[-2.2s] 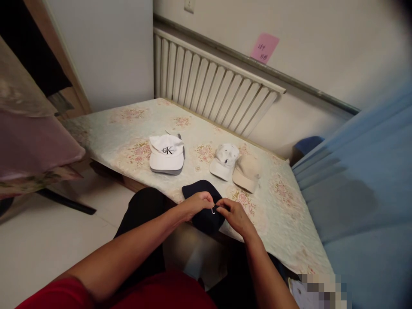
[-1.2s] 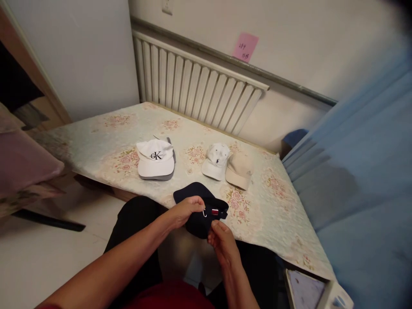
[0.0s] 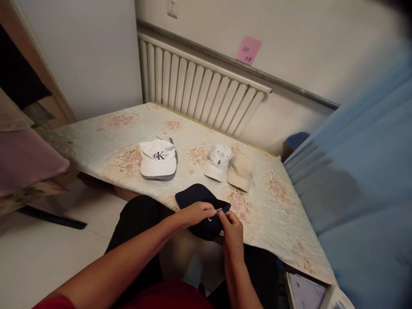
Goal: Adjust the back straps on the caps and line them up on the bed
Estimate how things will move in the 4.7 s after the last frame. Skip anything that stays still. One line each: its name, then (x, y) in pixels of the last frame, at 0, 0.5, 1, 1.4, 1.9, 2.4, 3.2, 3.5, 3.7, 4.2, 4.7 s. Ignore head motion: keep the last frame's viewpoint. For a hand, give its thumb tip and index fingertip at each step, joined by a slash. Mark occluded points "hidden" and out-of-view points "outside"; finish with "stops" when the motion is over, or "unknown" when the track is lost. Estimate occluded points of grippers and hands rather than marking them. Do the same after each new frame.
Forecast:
left hand: (216, 212)/(214, 218) (210, 217)/(208, 216) (211, 212)/(210, 215) (208, 219)/(202, 219) (213, 218)/(213, 218) (210, 220)/(212, 220) (211, 219)/(212, 217) (214, 216)/(210, 220) (212, 226)/(208, 224) (214, 222)/(208, 223) (211, 218)/(205, 220)
right hand: (220, 211)/(220, 218) (224, 211)/(224, 217) (225, 212)/(223, 211) (226, 212)/(224, 210) (227, 211)/(225, 209) (222, 212)/(220, 211) (219, 216)/(217, 213) (221, 213)/(219, 212) (221, 213)/(219, 212) (220, 212)/(217, 214) (227, 212)/(223, 215)

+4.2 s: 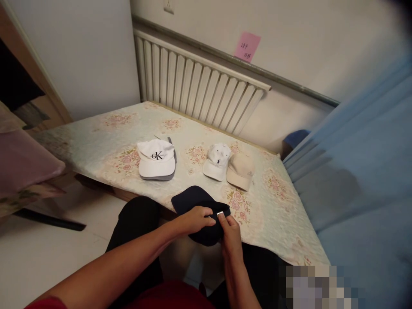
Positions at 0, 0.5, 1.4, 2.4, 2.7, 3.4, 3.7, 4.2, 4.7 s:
navy baseball cap: (202, 215) (199, 214) (189, 223) (199, 206) (216, 198) (215, 203) (217, 198) (217, 189) (218, 193)
left hand: (214, 222)/(208, 224) (210, 219)/(205, 221) (196, 215)/(188, 217) (206, 167)/(206, 166) (196, 198)/(191, 181) (193, 196)/(197, 178) (217, 224)/(221, 213) (197, 170)/(205, 168) (190, 177)/(197, 170)
right hand: (220, 213)/(216, 214) (227, 212)/(223, 215) (217, 223)/(216, 224) (225, 192)/(220, 195) (247, 185)/(239, 180) (248, 191)/(244, 183) (243, 192)/(238, 185) (235, 199)/(233, 188) (251, 198)/(247, 190)

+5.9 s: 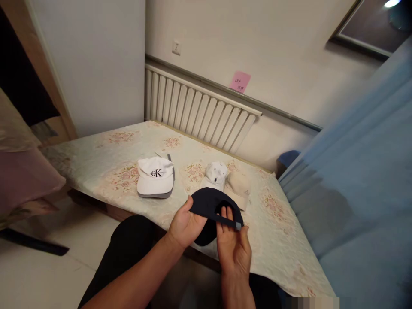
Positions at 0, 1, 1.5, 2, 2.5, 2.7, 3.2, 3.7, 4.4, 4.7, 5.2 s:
navy baseball cap: (214, 211) (206, 214) (211, 209) (216, 216) (216, 215) (218, 216) (205, 238) (200, 225) (198, 229) (205, 244) (205, 249)
left hand: (191, 196)/(204, 189) (200, 202)/(214, 198) (192, 197)/(201, 190) (207, 212)/(217, 204) (181, 210)/(208, 204) (175, 201)/(206, 200) (192, 207)/(213, 212) (195, 207)/(206, 211) (203, 207)/(204, 211) (209, 226)/(212, 222) (191, 213)/(193, 217)
right hand: (245, 222)/(237, 212) (229, 219)/(225, 209) (235, 219)/(233, 208) (227, 219)/(220, 209) (240, 221)/(233, 213) (240, 223)/(234, 215) (232, 226)/(226, 222) unknown

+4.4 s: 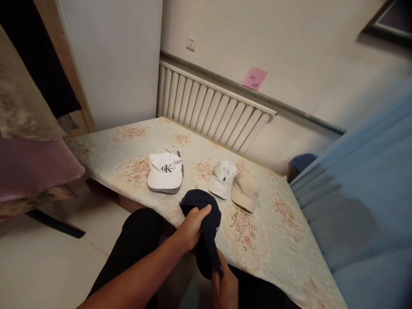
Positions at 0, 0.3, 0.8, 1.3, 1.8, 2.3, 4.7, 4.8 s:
navy baseball cap: (206, 227) (213, 243) (212, 248) (213, 245) (212, 240) (211, 239) (215, 232) (210, 235)
left hand: (212, 206)/(213, 210) (219, 225)/(221, 222) (199, 210)/(201, 214) (203, 218)/(202, 220) (216, 244)/(214, 243) (217, 231)/(216, 230) unknown
right hand: (215, 265)/(215, 246) (237, 259)/(235, 251) (243, 261)/(241, 253) (242, 256)/(238, 248) (239, 242)/(235, 235) (237, 242)/(234, 236) (248, 256)/(242, 254) (249, 255)/(242, 251)

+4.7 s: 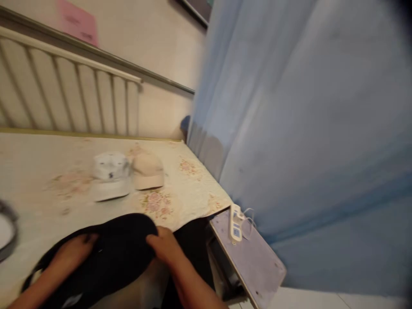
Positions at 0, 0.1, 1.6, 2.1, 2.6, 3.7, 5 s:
navy baseball cap: (97, 257) (103, 261) (103, 248) (107, 244) (112, 249) (97, 242) (111, 266)

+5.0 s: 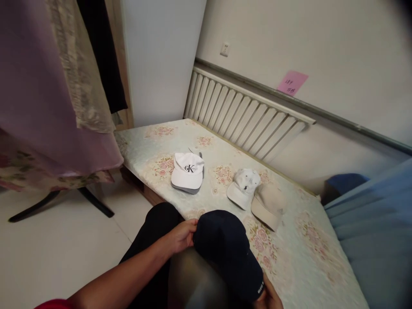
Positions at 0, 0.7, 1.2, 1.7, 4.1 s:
navy baseball cap: (228, 251) (230, 211) (223, 163) stops
white CK baseball cap: (187, 170) (187, 170) (187, 170) (187, 170) (215, 190)
right hand: (265, 274)/(254, 266) (256, 248)/(251, 238) (224, 181)/(228, 177) (218, 180)/(219, 179) (226, 202)/(227, 199)

